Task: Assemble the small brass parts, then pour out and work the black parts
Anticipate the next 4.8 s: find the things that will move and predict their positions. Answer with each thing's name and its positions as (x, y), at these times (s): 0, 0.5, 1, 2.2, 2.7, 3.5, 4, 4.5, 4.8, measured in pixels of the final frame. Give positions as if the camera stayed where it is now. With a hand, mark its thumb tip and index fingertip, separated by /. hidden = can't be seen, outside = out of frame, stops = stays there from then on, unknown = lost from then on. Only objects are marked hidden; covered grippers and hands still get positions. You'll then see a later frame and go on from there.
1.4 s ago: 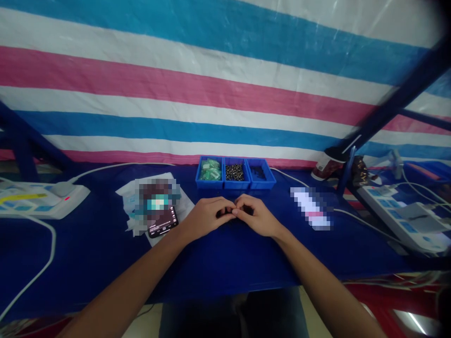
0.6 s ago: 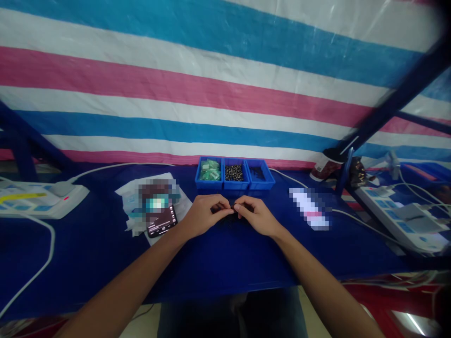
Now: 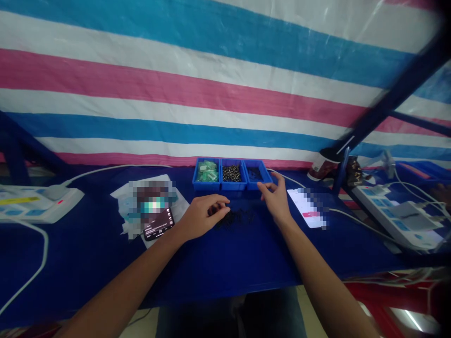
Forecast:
small black part: hidden hidden hidden hidden hidden hidden (251, 215) (235, 207) (233, 207)
left hand: (228, 210)/(230, 204) (228, 211)/(230, 209) (228, 211)/(231, 211) (230, 212)/(230, 214) (228, 212)/(231, 206) (226, 210)/(229, 208) (227, 211)/(230, 210) (232, 213)/(235, 204) (229, 211)/(234, 208)
right hand: (259, 184)/(266, 175) (248, 210)/(243, 207) (249, 206)/(246, 207) (233, 205)/(234, 209) (247, 192)/(248, 195) (258, 216)/(244, 211) (256, 213)/(252, 214) (237, 207)/(237, 207) (234, 207)/(233, 208)

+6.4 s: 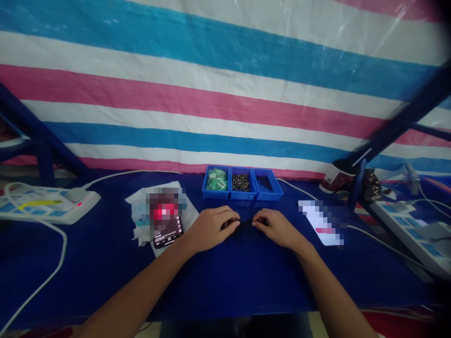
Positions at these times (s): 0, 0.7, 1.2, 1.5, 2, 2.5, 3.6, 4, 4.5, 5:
small black part: hidden (254, 217) (242, 224) (240, 225) (242, 220) hidden hidden hidden hidden hidden
right hand: (255, 224)/(253, 224) (255, 214)/(256, 217) (243, 226)/(245, 225) (241, 227)/(239, 227) (245, 217)/(246, 228) (252, 210)/(253, 221) (249, 221)/(249, 219) (250, 220)/(246, 218) (253, 214)/(251, 216) (241, 227)/(241, 226)

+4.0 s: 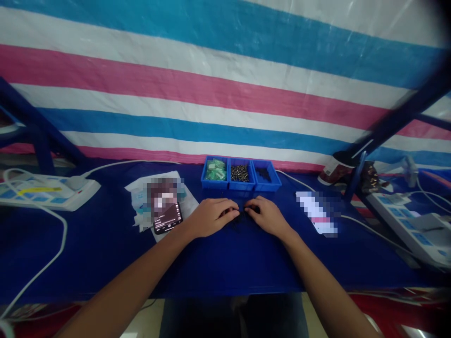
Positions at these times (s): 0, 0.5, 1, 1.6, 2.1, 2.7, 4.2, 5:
left hand: (238, 212)/(240, 210) (238, 212)/(240, 209) (236, 209)/(239, 209) (237, 209)/(238, 210) (237, 209)/(242, 195) (237, 211)/(242, 206) (236, 209)/(236, 209) (234, 205)/(237, 206)
right hand: (248, 208)/(245, 206) (251, 203)/(249, 205) (239, 214)/(239, 214) (244, 204)/(241, 210) (269, 184)/(270, 182) (242, 211)/(241, 207) (239, 206)/(239, 209) (252, 193)/(255, 208)

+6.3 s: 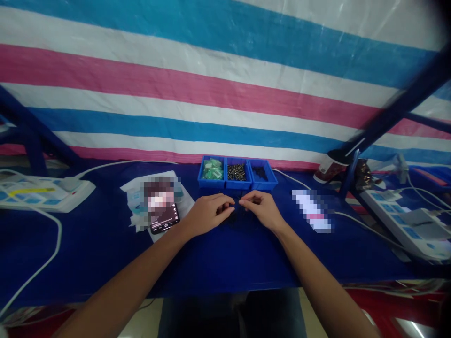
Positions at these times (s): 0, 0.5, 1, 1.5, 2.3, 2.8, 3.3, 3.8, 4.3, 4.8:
right hand: (241, 201)/(242, 202) (234, 207)/(237, 209) (236, 204)/(234, 199) (236, 204)/(234, 203) (253, 192)/(251, 188) (247, 197)/(244, 197) (249, 195)/(241, 196) (245, 198)/(238, 196) (237, 205)/(240, 206) (238, 201)/(241, 212)

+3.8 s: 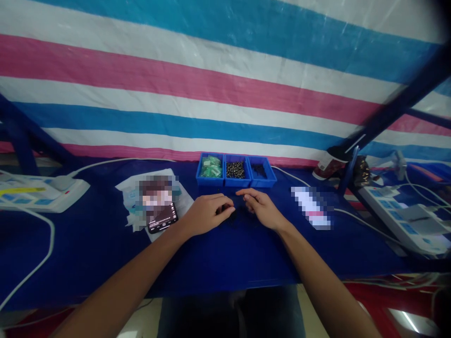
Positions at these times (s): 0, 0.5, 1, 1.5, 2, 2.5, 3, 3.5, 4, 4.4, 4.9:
left hand: (233, 210)/(234, 209) (235, 211)/(233, 210) (234, 209)/(233, 210) (231, 206)/(233, 206) (231, 208)/(234, 208) (231, 206)/(232, 205) (232, 206)/(231, 210) (231, 206)/(234, 199) (227, 203)/(230, 201) (227, 204)/(232, 203) (228, 207)/(233, 205)
right hand: (244, 196)/(237, 195) (237, 203)/(239, 204) (237, 200)/(241, 210) (260, 185)/(266, 181) (247, 208)/(240, 207) (244, 203)/(241, 203) (236, 205)/(236, 203) (259, 181)/(261, 186) (248, 203)/(240, 201) (239, 206)/(233, 207) (250, 193)/(243, 191)

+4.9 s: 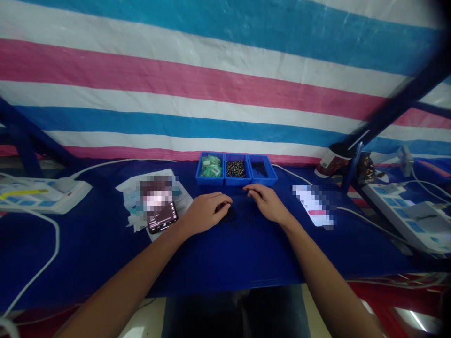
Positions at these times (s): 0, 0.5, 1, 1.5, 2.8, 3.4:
right hand: (250, 193)/(243, 190) (238, 199)/(244, 206) (237, 199)/(240, 211) (261, 183)/(265, 178) (242, 202)/(242, 202) (238, 198)/(241, 215)

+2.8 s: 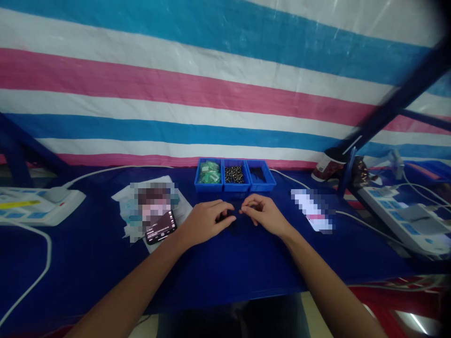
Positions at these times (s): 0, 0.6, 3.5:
right hand: (242, 208)/(242, 208) (238, 204)/(241, 221) (262, 220)/(249, 220)

